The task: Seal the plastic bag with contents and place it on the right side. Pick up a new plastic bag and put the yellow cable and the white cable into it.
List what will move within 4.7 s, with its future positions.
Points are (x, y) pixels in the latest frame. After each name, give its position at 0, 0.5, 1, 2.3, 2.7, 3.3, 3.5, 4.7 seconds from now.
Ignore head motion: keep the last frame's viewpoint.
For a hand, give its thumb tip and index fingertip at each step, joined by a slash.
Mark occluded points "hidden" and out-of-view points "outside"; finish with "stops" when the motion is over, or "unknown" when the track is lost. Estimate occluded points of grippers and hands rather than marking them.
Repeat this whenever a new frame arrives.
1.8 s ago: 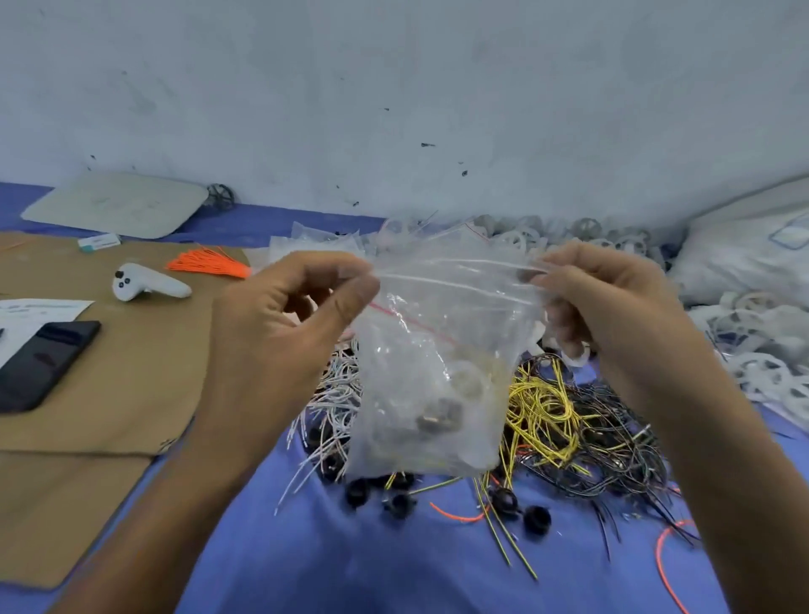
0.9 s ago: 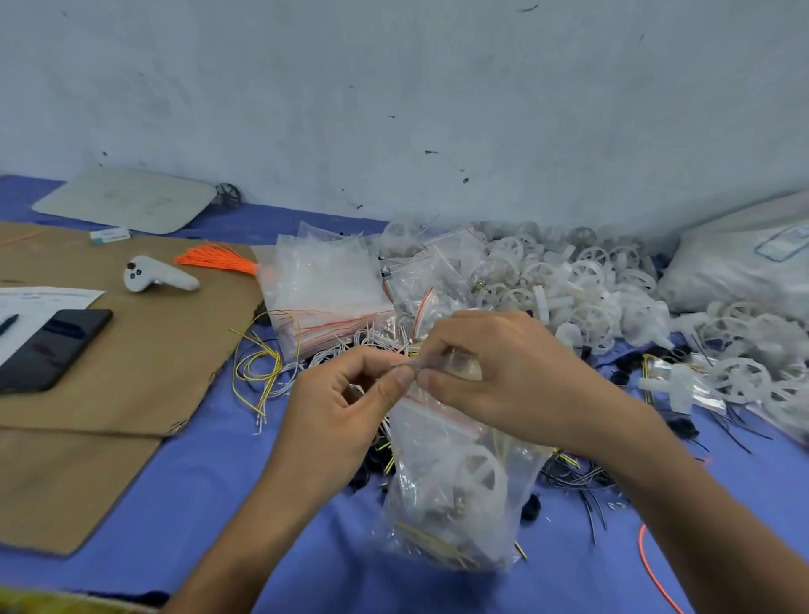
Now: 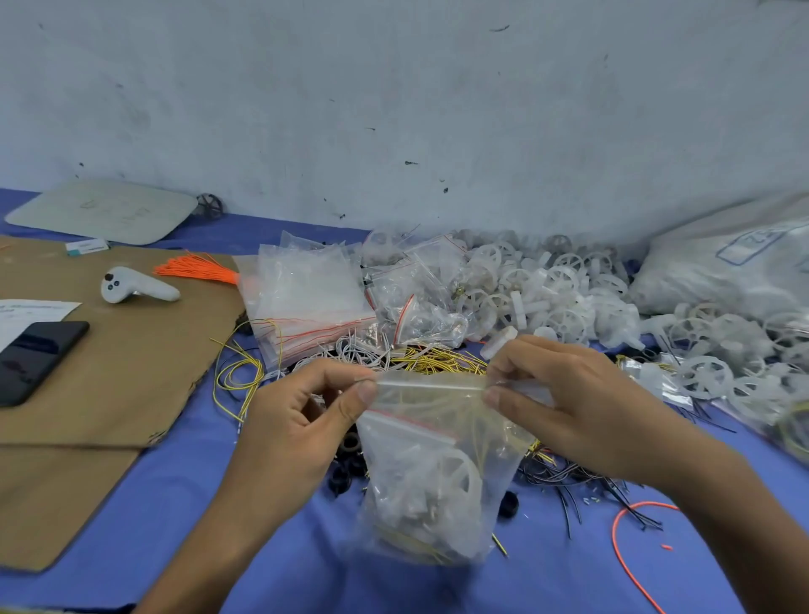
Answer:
clear zip bag filled with parts: (432, 468) (445, 459) (456, 467) (518, 456) outside outside hidden hidden
left hand: (373, 388)/(375, 381) (371, 387)/(378, 377) (462, 389)/(454, 350) (502, 504)/(485, 430) unknown
right hand: (488, 390)/(497, 391) (541, 393)/(548, 395) (509, 385)/(523, 393) (538, 456)/(525, 481) outside (763, 448)/(804, 457) (528, 432)/(521, 433) (442, 455)/(440, 443)

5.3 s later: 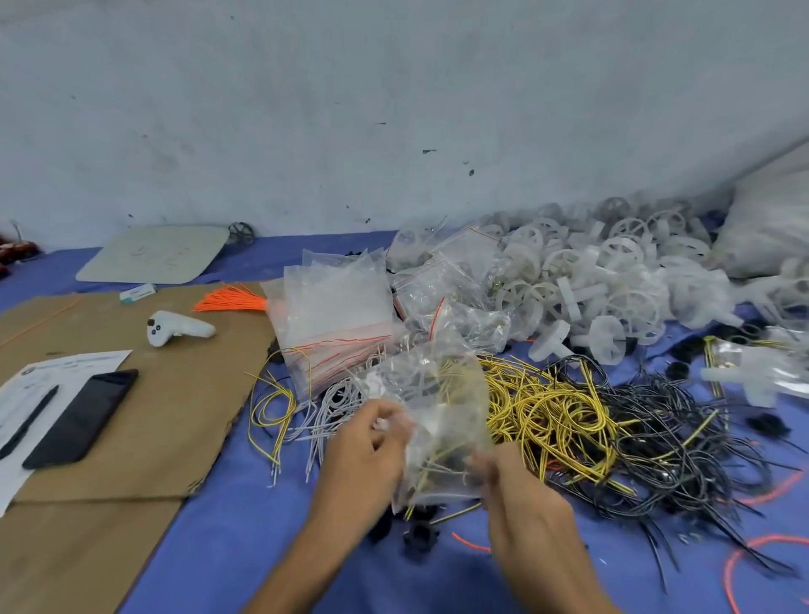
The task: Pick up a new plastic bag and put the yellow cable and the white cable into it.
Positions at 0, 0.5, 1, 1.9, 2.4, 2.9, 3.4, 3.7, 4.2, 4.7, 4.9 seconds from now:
clear zip bag with red strip: (427, 424) (405, 408) (379, 390) (395, 386) (387, 387) (401, 378) (422, 394) (425, 392) (419, 395) (393, 380) (373, 357)
yellow cable: hidden hidden hidden (600, 277) (443, 449) (443, 426) (442, 401) (447, 401) (409, 389) hidden hidden
black cable: hidden hidden hidden hidden hidden hidden hidden (620, 331) (530, 412) hidden hidden

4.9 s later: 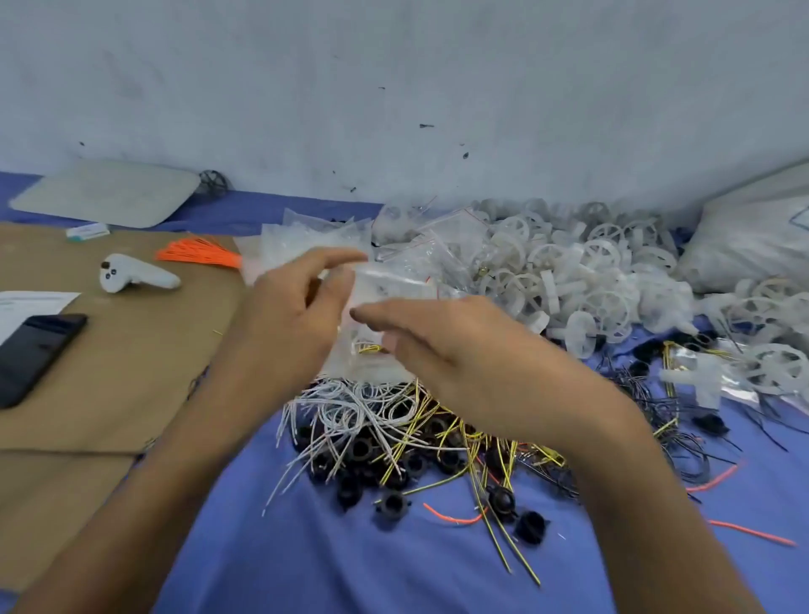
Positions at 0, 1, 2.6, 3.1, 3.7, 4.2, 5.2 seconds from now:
clear zip bag with red strip: (373, 323) (295, 284) (407, 392) (408, 373) (419, 386) (418, 392) (404, 390)
yellow cable: hidden (272, 359) (356, 364) (370, 343) (383, 346) (377, 352) (364, 371)
white cable: hidden hidden hidden (392, 360) (401, 373) (402, 378) hidden
white T-shaped plastic piece: (530, 331) (530, 331) (530, 331) (530, 331) (530, 331) (484, 345) (390, 372)
white plastic wheel: (580, 334) (580, 334) (580, 334) (580, 334) (560, 338) (543, 341) (500, 477)
left hand: (350, 268)/(370, 260) (227, 186)/(253, 184) (428, 484)/(463, 419) (421, 422)/(408, 380) (394, 455)/(433, 465) (408, 467)/(450, 437) (422, 474)/(451, 365)
right hand: (388, 338)/(352, 322) (372, 329)/(380, 345) unknown

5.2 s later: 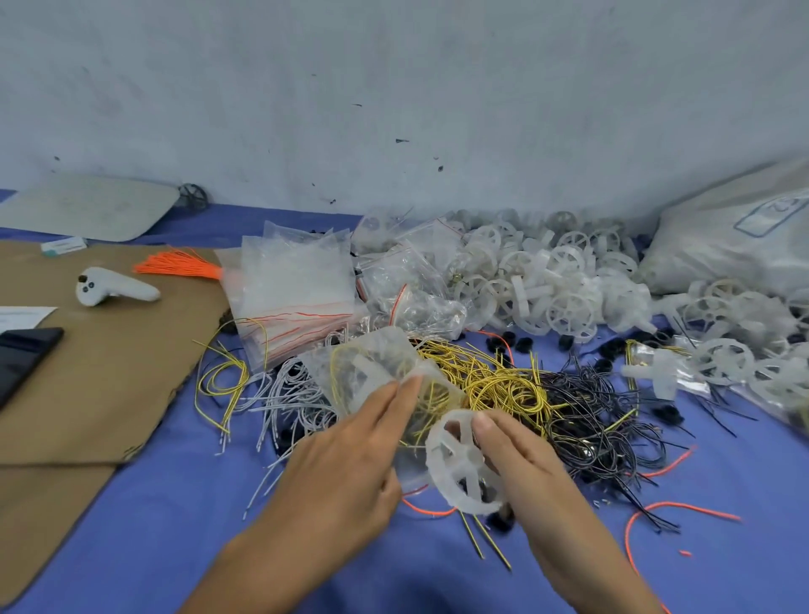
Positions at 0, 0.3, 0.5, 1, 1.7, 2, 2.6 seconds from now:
white plastic wheel: (465, 462) (433, 450) (413, 417) (378, 359) stops
black plastic cap: (501, 520) hidden hidden hidden (506, 514) (524, 493) hidden
left hand: (396, 466)/(419, 361) (400, 478)/(427, 374) (405, 483)/(433, 380) (384, 481)/(419, 373) (395, 467)/(410, 368) (391, 483)/(411, 377) (375, 500)/(402, 464)
right hand: (464, 416)/(444, 431) (455, 435)/(444, 433) (415, 437)/(400, 405) (390, 507)/(383, 430) (476, 508)/(476, 494) (488, 469)/(482, 475) (440, 444)/(426, 413)

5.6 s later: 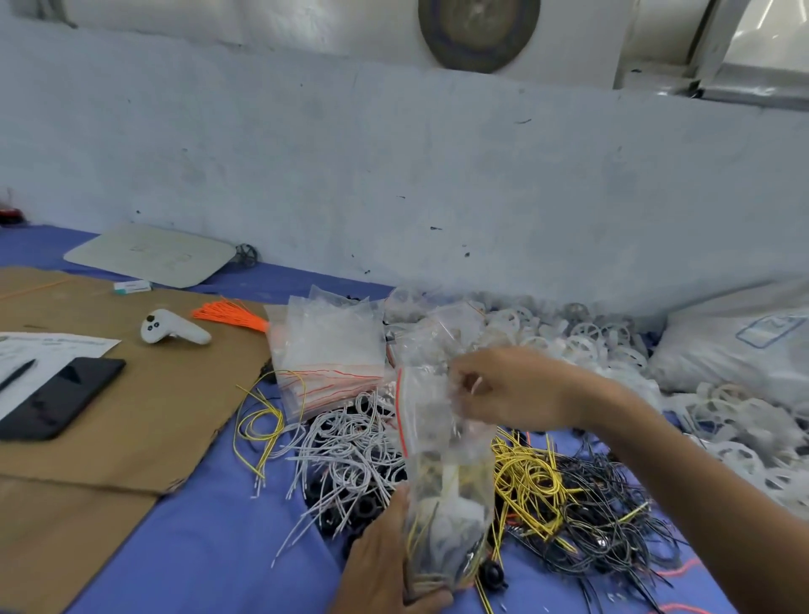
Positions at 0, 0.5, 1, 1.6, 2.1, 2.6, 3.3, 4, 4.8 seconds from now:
clear zip bag with red strip: (445, 494) (455, 523) (462, 490) (461, 498) (456, 501) (440, 506) (444, 498) (440, 491) (444, 502)
white plastic wheel: (449, 525) (453, 527) (460, 529) (447, 534) (446, 549) (439, 544) (439, 542) (436, 534) (440, 542)
small zip bag of metal parts: (432, 408) (453, 469) (469, 405) (463, 465) (439, 469) (439, 469) (437, 468) (428, 477) (424, 485)
left hand: (444, 541)/(412, 469) (431, 508)/(418, 481) (408, 422)/(409, 414) (406, 429)/(409, 428) (396, 418)/(402, 414) (388, 419)/(395, 414) (399, 421)/(398, 413) (418, 418)/(411, 395) (400, 434)/(392, 440)
right hand: (451, 404)/(452, 407) (475, 444)/(457, 455) (534, 384)/(505, 401) (544, 408)/(495, 408) (462, 390)/(458, 390) (397, 418)/(404, 419) (436, 420)/(444, 418) (520, 422)/(528, 431) (527, 433)/(532, 447)

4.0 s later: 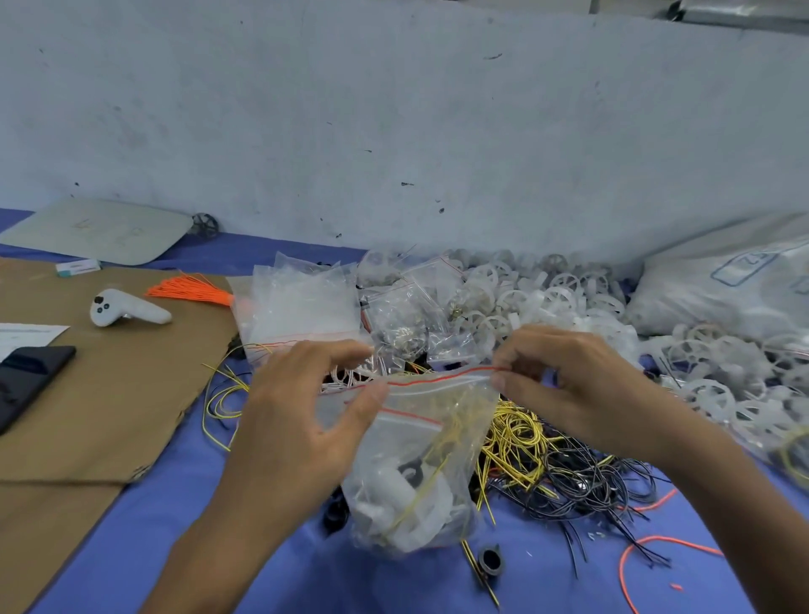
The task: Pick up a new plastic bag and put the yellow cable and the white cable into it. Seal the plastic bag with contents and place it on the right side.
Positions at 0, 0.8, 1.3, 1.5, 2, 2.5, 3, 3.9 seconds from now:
black plastic cap: (489, 561) (489, 561) (489, 561) (489, 561) (489, 561) (489, 561) (507, 542) (505, 547)
left hand: (382, 385)/(374, 361) (364, 403)/(358, 409) unknown
right hand: (494, 379)/(503, 388) (501, 391)/(507, 404) unknown

